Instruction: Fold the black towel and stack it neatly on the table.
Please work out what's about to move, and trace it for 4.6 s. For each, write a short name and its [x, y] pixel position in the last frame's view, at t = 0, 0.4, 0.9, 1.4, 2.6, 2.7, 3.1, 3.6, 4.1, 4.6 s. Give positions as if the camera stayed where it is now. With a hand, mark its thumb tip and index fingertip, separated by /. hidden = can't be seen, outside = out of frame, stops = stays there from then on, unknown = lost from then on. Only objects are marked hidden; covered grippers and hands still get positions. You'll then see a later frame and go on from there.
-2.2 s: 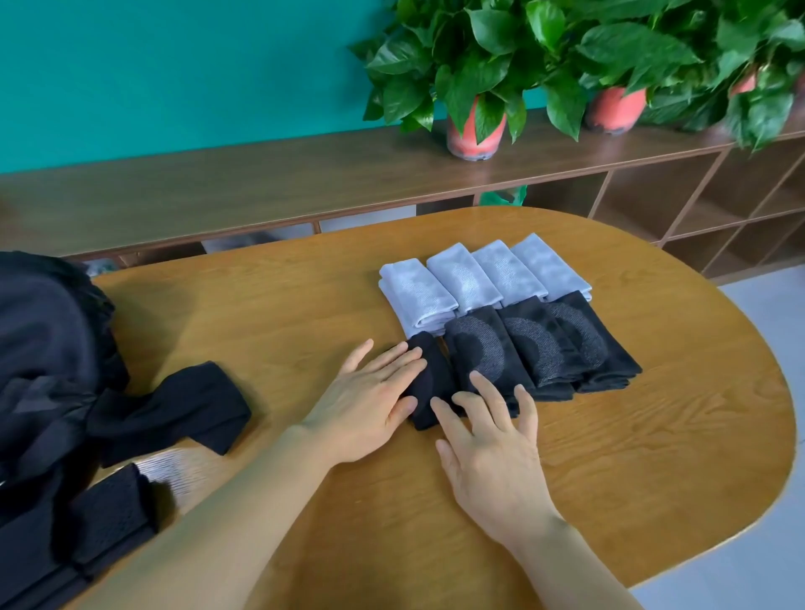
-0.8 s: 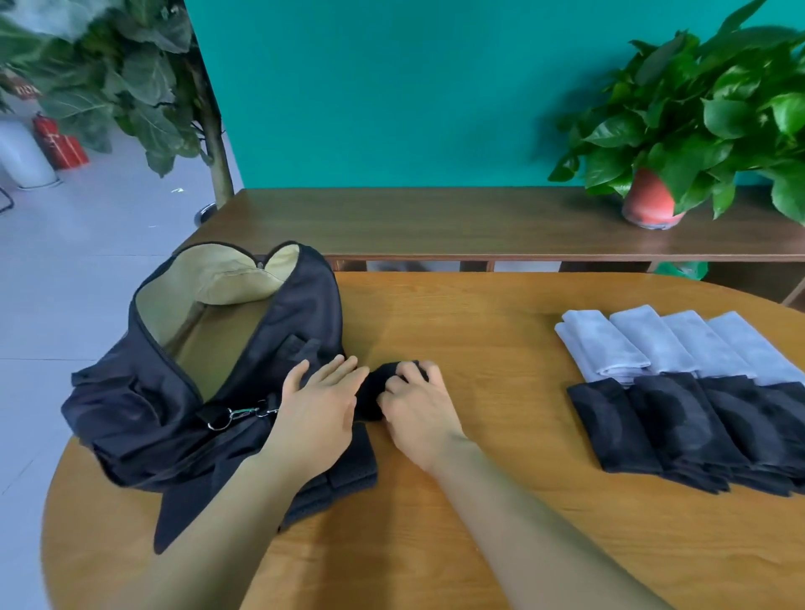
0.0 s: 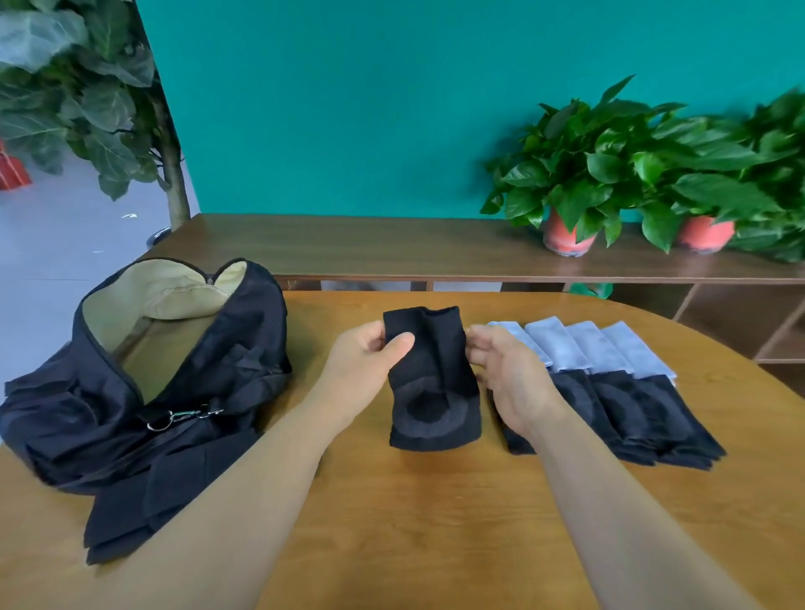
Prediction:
black towel with grey ring: [431, 380] [426, 375] [426, 406] [428, 446] [426, 474] [428, 470] [425, 469] [430, 476] [429, 456] [424, 443]
left hand: [407, 334]/[418, 332] [409, 317]/[392, 342] [399, 415]/[364, 434] [389, 509]/[401, 538] [407, 445]/[380, 405] [413, 459]/[391, 410] [411, 524]/[385, 495] [416, 571]/[408, 531] [412, 509]/[407, 526] [403, 454]/[380, 495]
right hand: [454, 329]/[435, 341] [469, 327]/[486, 351] [466, 407]/[460, 410] [480, 504]/[458, 491] [434, 434]/[456, 393] [444, 445]/[463, 399] [449, 518]/[457, 455] [471, 515]/[472, 462] [465, 540]/[452, 510] [454, 461]/[464, 482]

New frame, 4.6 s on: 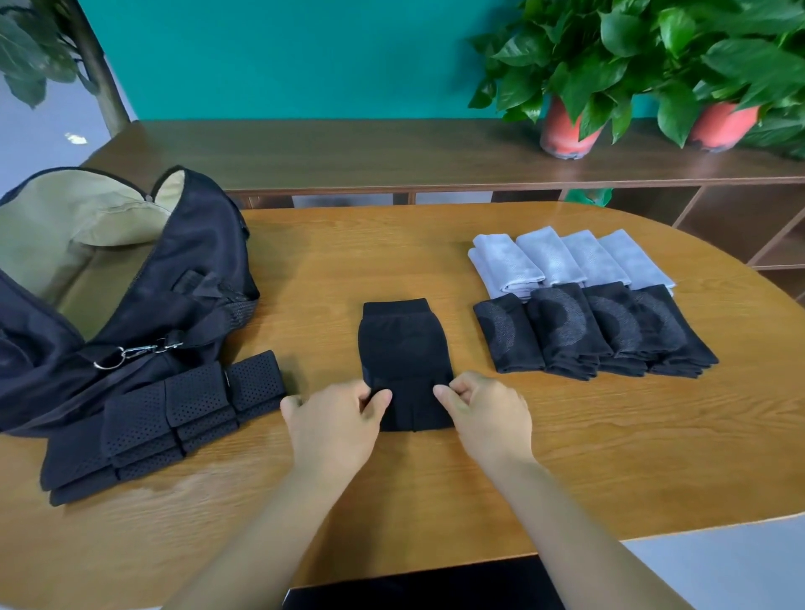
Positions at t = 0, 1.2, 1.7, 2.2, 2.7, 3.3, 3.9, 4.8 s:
black towel with grey ring: [405, 366] [407, 366] [415, 371] [414, 354] [400, 347] [403, 368] [404, 361] [408, 373]
left hand: [383, 378]/[360, 419] [389, 452]/[384, 414] [387, 407]/[370, 413] [426, 394]/[418, 392] [404, 368]/[396, 353] [417, 429]/[423, 386] [400, 372]/[394, 347] [382, 445]/[394, 427]
right hand: [438, 381]/[447, 401] [431, 449]/[441, 403] [424, 471]/[435, 445] [447, 358]/[438, 345] [441, 369]/[442, 371] [448, 352]/[442, 344] [447, 405]/[448, 398] [449, 454]/[427, 407]

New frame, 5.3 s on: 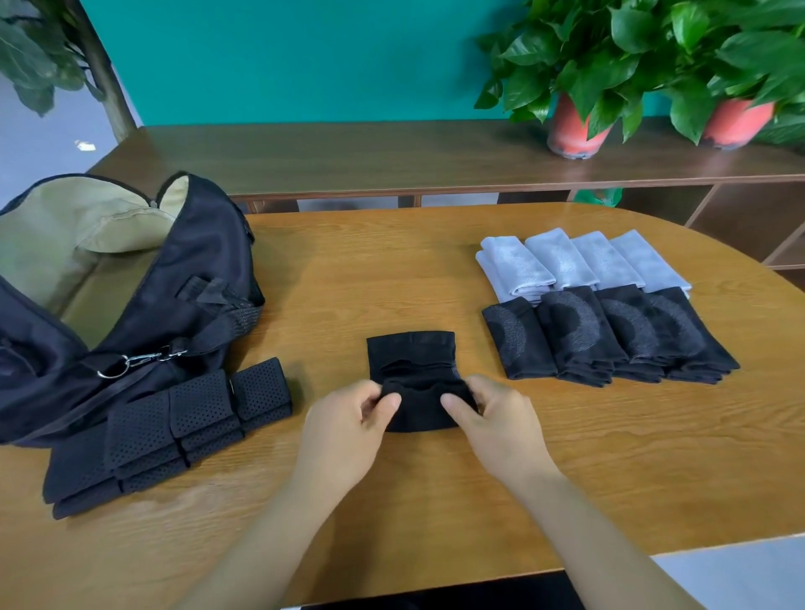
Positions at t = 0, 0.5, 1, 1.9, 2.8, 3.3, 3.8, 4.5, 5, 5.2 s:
black towel with grey ring: [416, 382] [416, 381] [415, 371] [419, 386] [418, 372] [428, 369] [411, 369] [419, 373] [422, 382] [419, 382]
left hand: [397, 394]/[386, 415] [386, 382]/[375, 377] [408, 436]/[405, 392] [415, 454]/[417, 421] [388, 343]/[380, 353] [386, 356]/[392, 351] [409, 400]/[390, 350] [380, 351]/[373, 374] [384, 360]/[374, 379] [385, 352]/[377, 362]
right hand: [445, 395]/[455, 411] [448, 381]/[466, 377] [414, 434]/[418, 379] [446, 432]/[428, 409] [445, 336]/[466, 358] [457, 321]/[467, 326] [420, 397]/[419, 342] [445, 337]/[447, 343] [454, 354]/[451, 354] [450, 355]/[449, 356]

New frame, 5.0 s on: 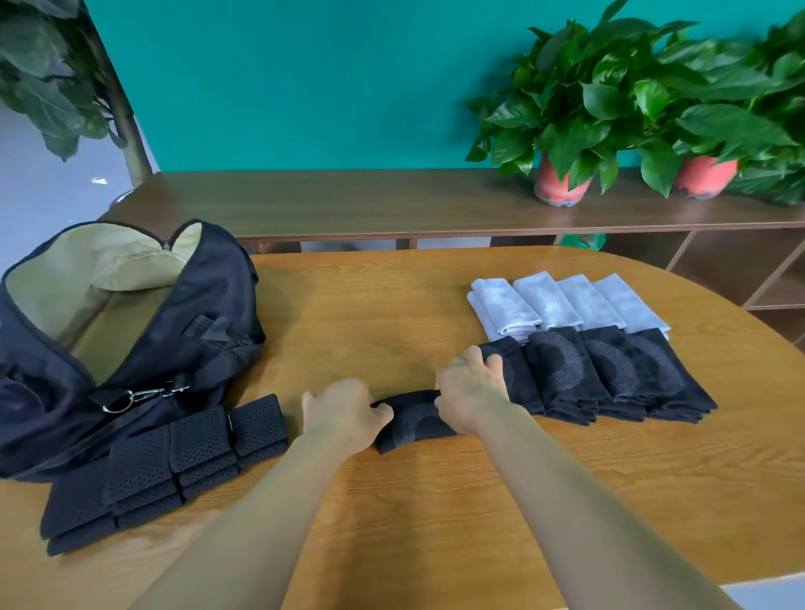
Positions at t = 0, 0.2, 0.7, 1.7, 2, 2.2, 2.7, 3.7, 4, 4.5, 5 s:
black towel with grey ring: [414, 419] [410, 418] [428, 408] [505, 376] [516, 379] [519, 362] [499, 334] stops
row of folded black straps: [167, 468] [167, 468] [167, 468] [167, 468] [167, 468] [167, 468] [167, 468] [167, 468] [167, 468] [167, 468] [238, 449]
left hand: [378, 397]/[367, 416] [379, 390]/[371, 398] [397, 403]/[394, 369] [507, 343]/[511, 325] [533, 343]/[519, 327] [579, 364]/[541, 319] [583, 375]/[551, 328] [564, 330]/[541, 298] [531, 335]/[508, 293] [211, 457]/[166, 380] [186, 505]/[166, 437]
right hand: [445, 392]/[442, 391] [440, 393]/[440, 393] [470, 406]/[472, 402] [535, 416]/[540, 409] [569, 380]/[560, 405] [629, 363]/[640, 353] [598, 365]/[627, 344] [590, 338]/[616, 322] [526, 338]/[548, 305] [224, 448]/[236, 375] [216, 496]/[214, 428]

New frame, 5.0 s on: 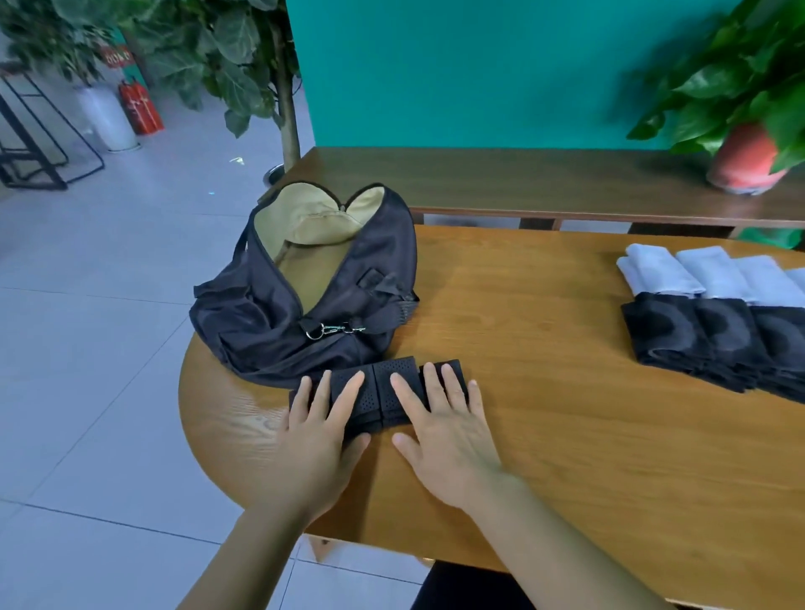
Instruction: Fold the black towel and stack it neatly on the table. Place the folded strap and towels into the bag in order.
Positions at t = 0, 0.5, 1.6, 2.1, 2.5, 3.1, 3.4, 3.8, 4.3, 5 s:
row of folded black straps: [375, 396] [468, 402] [709, 432] [752, 425] [753, 420] [745, 410] stops
black duffel bag with beige lining: [306, 287] [306, 287] [306, 287] [306, 287] [306, 287] [306, 287] [306, 287] [306, 287] [306, 287] [343, 311]
left hand: [367, 426]/[356, 366] [460, 431]/[455, 372] [697, 456]/[705, 396] [742, 443]/[752, 386] [749, 438]/[760, 382] [763, 439]/[784, 370] [750, 425]/[772, 351] [531, 345]/[526, 274] [304, 271]/[290, 235] [338, 312]/[328, 327]
right hand: [395, 424]/[395, 366] [491, 437]/[496, 379] [742, 466]/[766, 412] [764, 468]/[794, 419] [764, 470]/[799, 425] [776, 454]/outside [765, 474]/[796, 409] [561, 429]/[568, 356] [334, 320]/[326, 260] [354, 363]/[359, 339]

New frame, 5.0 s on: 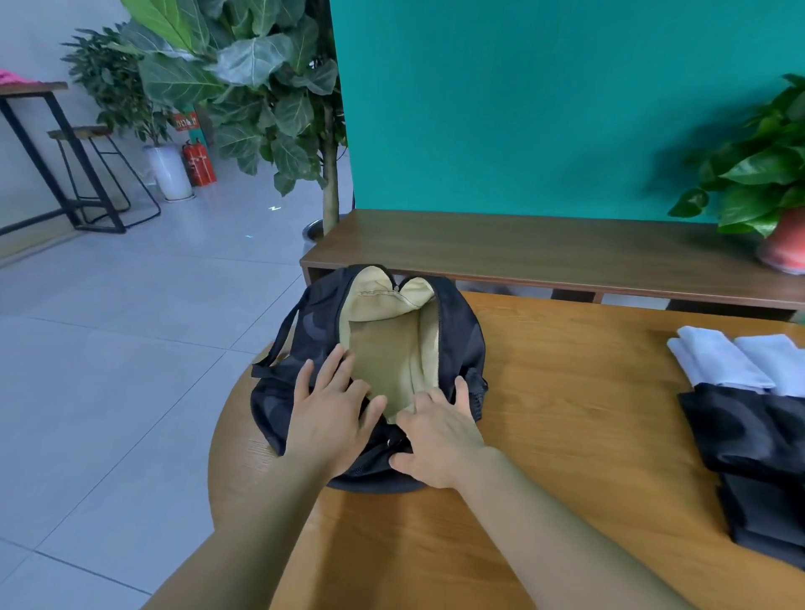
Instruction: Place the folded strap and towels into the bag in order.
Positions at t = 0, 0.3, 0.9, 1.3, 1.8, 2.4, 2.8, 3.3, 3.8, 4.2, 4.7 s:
black duffel bag with beige lining: [375, 375] [418, 393] [517, 427] [518, 432] [528, 453] [520, 438] [512, 435] [538, 430] [538, 415] [541, 417] [543, 431]
left hand: [378, 391]/[365, 401] [426, 418]/[408, 427] [551, 444]/[522, 450] [516, 426]/[485, 403] [515, 457]/[497, 401] [478, 398]/[498, 327] [460, 386]/[502, 335] [502, 376]/[548, 323] [479, 344]/[533, 299] [509, 358]/[580, 307] [475, 357]/[532, 322]
right hand: [391, 446]/[396, 416] [439, 472]/[445, 439] [565, 528]/[576, 504] [557, 448]/[560, 423] [608, 467]/[619, 474] [574, 385]/[564, 333] [588, 365]/[570, 327] [628, 340]/[611, 294] [643, 342]/[627, 288] [565, 332]/[626, 280] [573, 345]/[578, 286]

